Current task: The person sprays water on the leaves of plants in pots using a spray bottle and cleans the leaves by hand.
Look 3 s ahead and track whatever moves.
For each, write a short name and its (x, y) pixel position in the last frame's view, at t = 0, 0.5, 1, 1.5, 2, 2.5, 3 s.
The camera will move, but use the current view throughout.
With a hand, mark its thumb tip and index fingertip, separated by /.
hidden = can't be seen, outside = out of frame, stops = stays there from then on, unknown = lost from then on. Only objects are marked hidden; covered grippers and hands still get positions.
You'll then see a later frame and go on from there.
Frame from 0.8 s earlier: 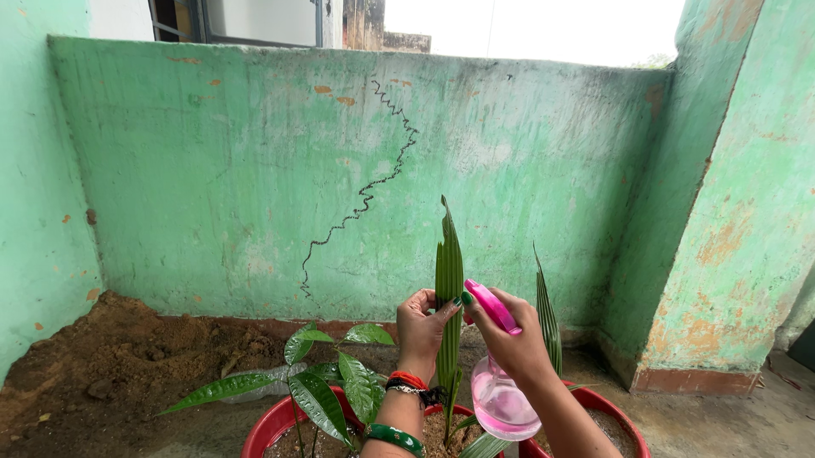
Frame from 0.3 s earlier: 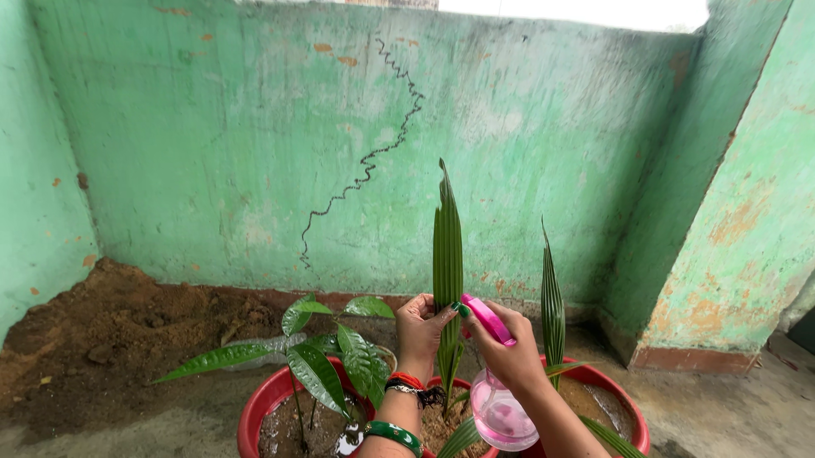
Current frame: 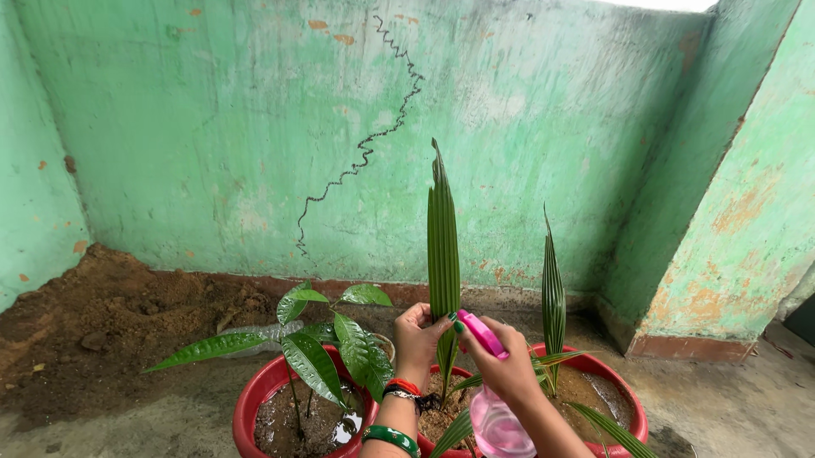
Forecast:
pink spray bottle: (498, 405) (488, 428) (490, 432) (509, 444) outside outside outside
long ribbed palm leaf: (442, 244) (431, 251) (415, 251) (418, 259) (394, 265) stops
left hand: (451, 317)/(447, 311) (447, 332)/(441, 328) (442, 342)/(441, 338) (438, 347)/(438, 338) (433, 356)/(418, 335) (427, 406)/(430, 405) (333, 394)/(346, 408)
right hand: (464, 334)/(463, 329) (458, 368)/(462, 370) (464, 380)/(466, 383) (488, 430)/(480, 428) (495, 447)/(490, 445) outside/(486, 454) outside

